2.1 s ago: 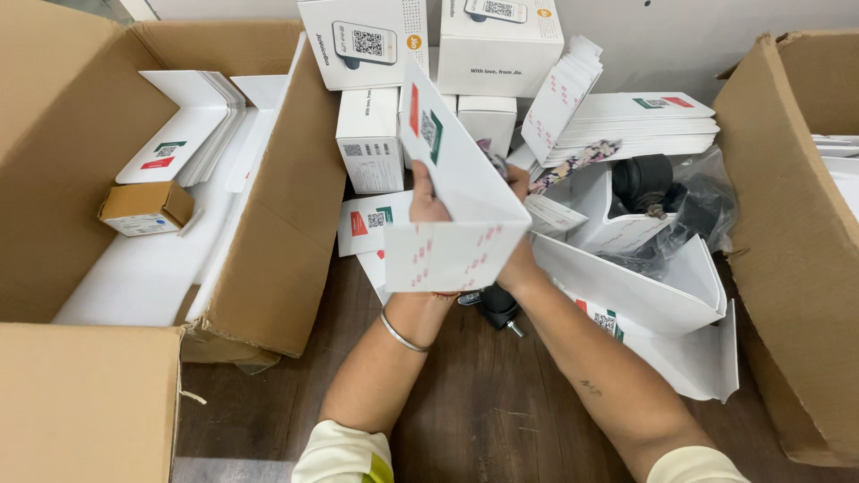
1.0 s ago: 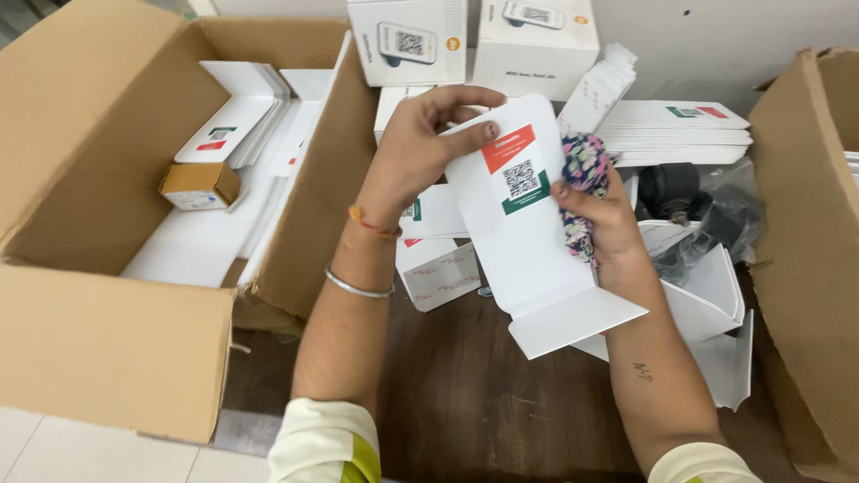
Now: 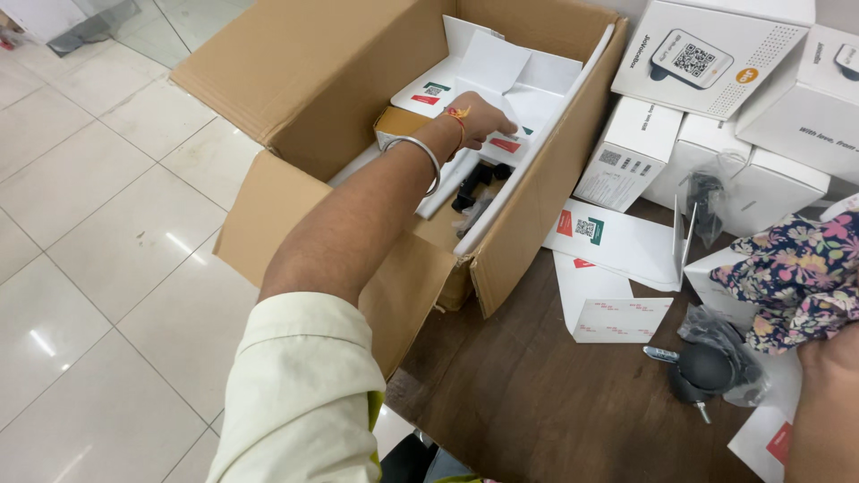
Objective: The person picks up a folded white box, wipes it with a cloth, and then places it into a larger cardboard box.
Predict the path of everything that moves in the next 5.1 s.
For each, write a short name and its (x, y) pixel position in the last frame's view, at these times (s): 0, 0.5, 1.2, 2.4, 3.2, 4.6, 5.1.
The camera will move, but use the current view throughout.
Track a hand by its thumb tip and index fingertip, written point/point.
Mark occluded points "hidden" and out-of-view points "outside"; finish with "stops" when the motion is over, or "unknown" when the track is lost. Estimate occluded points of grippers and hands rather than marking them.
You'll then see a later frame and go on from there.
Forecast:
floral cloth: (799, 279) (793, 275) (809, 275) (846, 277) (744, 263) (687, 272) (734, 274)
folded white QR stand: (521, 107) (516, 115) (569, 65) (639, 157) stops
folded white QR stand: (604, 303) (604, 303) (604, 303) (701, 248) (729, 208) (690, 182) (688, 169)
left hand: (490, 131)/(484, 130) (472, 164)/(463, 163) (564, 105)/(553, 93) (664, 169)/(672, 178) (596, 159)/(723, 164) (596, 159)/(676, 109) (605, 134)/(631, 109)
right hand: (846, 271)/(830, 244) (848, 272)/(835, 244) (840, 271)/outside outside (733, 240)/(794, 205) (638, 295)/(718, 205) (737, 251)/(753, 226)

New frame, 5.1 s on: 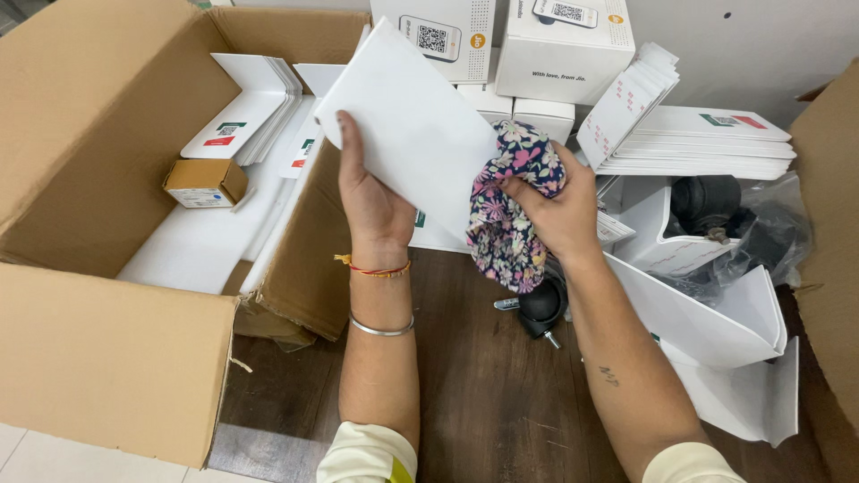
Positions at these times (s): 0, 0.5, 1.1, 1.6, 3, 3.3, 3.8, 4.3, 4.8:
floral cloth: (513, 201) (482, 218) (507, 204) (492, 244) (546, 248) stops
folded white QR stand: (409, 127) (374, 157) (474, 230) (502, 231) (273, 103) (295, 113) (330, 108) (316, 115) (319, 111)
left hand: (337, 117)/(372, 88) (338, 126)/(307, 121) (440, 140)/(473, 109) (451, 142)/(489, 164) (233, 60)/(272, 71) (271, 129)/(273, 134) (323, 174)/(314, 174) (340, 187)/(284, 145) (333, 194)/(300, 142)
right hand: (507, 182)/(512, 156) (494, 244)/(480, 192) (505, 182)/(534, 147) (469, 217)/(476, 171) (344, 153)/(293, 120) (320, 139)/(288, 125) (325, 199)/(317, 162) (318, 200)/(339, 176) (317, 200)/(337, 177)

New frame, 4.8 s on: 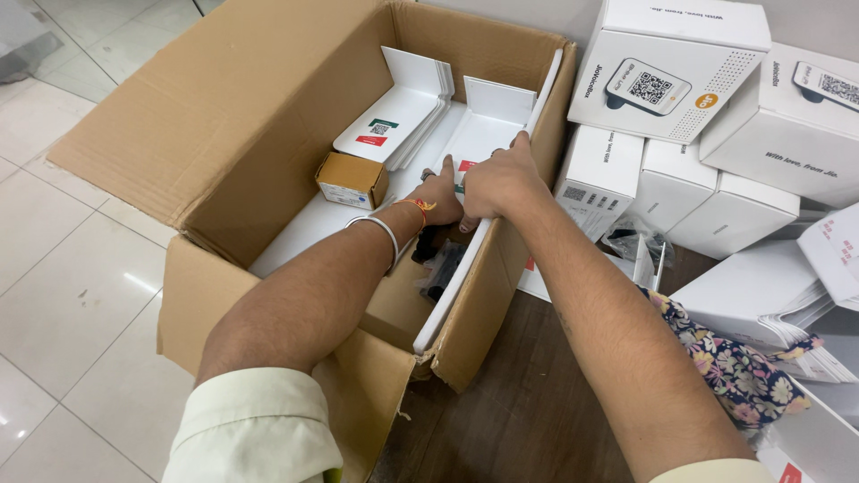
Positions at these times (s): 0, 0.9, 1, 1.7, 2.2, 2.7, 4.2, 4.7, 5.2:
floral cloth: (735, 369) (735, 369) (735, 369) (735, 369) (682, 384) (724, 389) (757, 405) (834, 312) (723, 337)
folded white QR stand: (483, 137) (484, 136) (484, 136) (506, 136) (487, 183) stops
folded white QR stand: (534, 278) (534, 278) (534, 278) (534, 278) (534, 278) (589, 276) (584, 371) (625, 321) (601, 346)
folded white QR stand: hidden hidden hidden hidden hidden (668, 284) (653, 283) (750, 256) (845, 264)
left hand: (465, 220)/(440, 155) (462, 224)/(442, 162) (463, 226)/(443, 165) (481, 151)/(459, 107) (676, 252)/(658, 201) (573, 278)/(569, 256) (602, 288)/(561, 249) (564, 249)/(549, 234) (564, 270)/(556, 254)
right hand: (467, 238)/(491, 215) (461, 236)/(484, 213) (462, 235)/(484, 212) (477, 184)/(485, 179) (611, 372)/(624, 289) (614, 359)/(623, 321) (673, 357)/(667, 336) outside unknown

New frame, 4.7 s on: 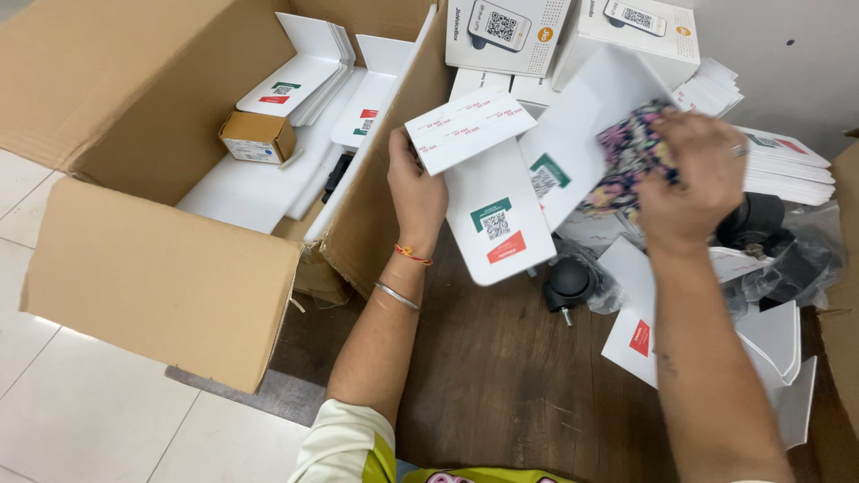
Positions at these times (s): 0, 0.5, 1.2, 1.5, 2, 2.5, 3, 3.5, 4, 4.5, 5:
floral cloth: (631, 164) (570, 211) (515, 254) (514, 246) (523, 250) (516, 268) (496, 345) (517, 186) (526, 203) (523, 216) (530, 227)
folded white QR stand: (490, 195) (497, 248) (473, 261) (477, 190) (463, 245) (476, 223) (478, 245) (481, 262) (480, 200) (460, 206) (459, 177)
folded white QR stand: (584, 141) (639, 127) (745, 101) stops
left hand: (439, 143)/(428, 134) (463, 190)/(456, 178) (464, 202)/(459, 197) (461, 198)/(459, 195) (459, 194)/(456, 192) (457, 192)/(449, 196) (454, 189)/(447, 188) (466, 199)/(468, 188) (480, 210)/(466, 165) (499, 262)/(488, 181) (466, 204)/(487, 180)

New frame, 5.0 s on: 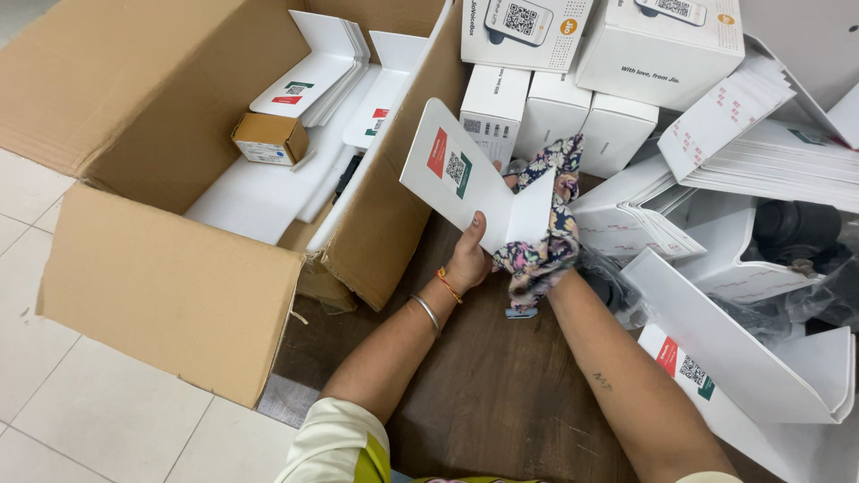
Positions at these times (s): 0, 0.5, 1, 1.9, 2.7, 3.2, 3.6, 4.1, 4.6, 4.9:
floral cloth: (548, 235) (488, 282) (475, 283) (475, 283) (475, 283) (475, 283) (475, 283) (495, 277) (518, 293) (520, 287)
folded white QR stand: (472, 181) (399, 130) (335, 113) (368, 106) (383, 92) (382, 99) (384, 101) (378, 111) stops
left hand: (479, 212)/(503, 184) (430, 131)/(467, 113) (388, 94)/(363, 81) (383, 141)/(315, 74) (403, 141)/(383, 98) (385, 169)/(369, 122) (370, 119)/(357, 92) (468, 116)/(451, 79) (521, 203)/(507, 166) (506, 204)/(494, 188)
right hand: (536, 188)/(515, 181) (488, 218)/(507, 176) (412, 55)/(404, 36) (410, 42)/(416, 31) (383, 47)/(406, 15) (381, 49)/(401, 26) (392, 60)/(404, 32) (450, 286)/(472, 233) (500, 276)/(503, 247) (502, 267)/(508, 239)

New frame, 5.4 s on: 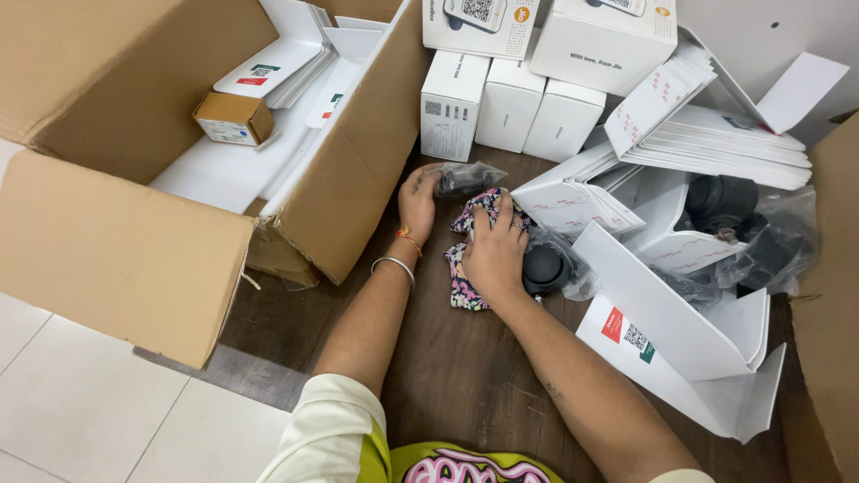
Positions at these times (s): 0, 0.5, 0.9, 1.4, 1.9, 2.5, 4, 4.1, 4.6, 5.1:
floral cloth: (481, 252) (482, 253) (472, 263) (473, 280) (479, 256) (472, 234) (475, 223) (473, 221) (473, 281) (474, 252)
small plastic bag with black parts: (467, 178) (464, 203) (467, 214) (493, 191) (434, 173) (437, 180) stops
stack of white QR stands: (701, 131) (701, 131) (701, 131) (701, 131) (701, 131) (706, 133) (727, 97) (730, 124) (712, 141) (712, 141)
folded white QR stand: hidden hidden hidden hidden hidden hidden hidden hidden (641, 57) (479, 116)
left hand: (436, 174)/(443, 171) (447, 189)/(454, 199) (460, 190)/(455, 202) (497, 221)/(501, 201) (465, 199)/(467, 192) (675, 141)/(626, 104) (617, 129)/(642, 64) (638, 157)/(667, 89) (631, 60)/(621, 33) (462, 27)/(450, 29)
right hand: (473, 244)/(477, 210) (472, 243)/(481, 218) (464, 240)/(480, 198) (470, 226)/(495, 201) (471, 237)/(486, 197) (461, 239)/(480, 203) (458, 237)/(477, 200) (458, 238)/(476, 202) (455, 237)/(474, 211) (476, 227)/(503, 186)

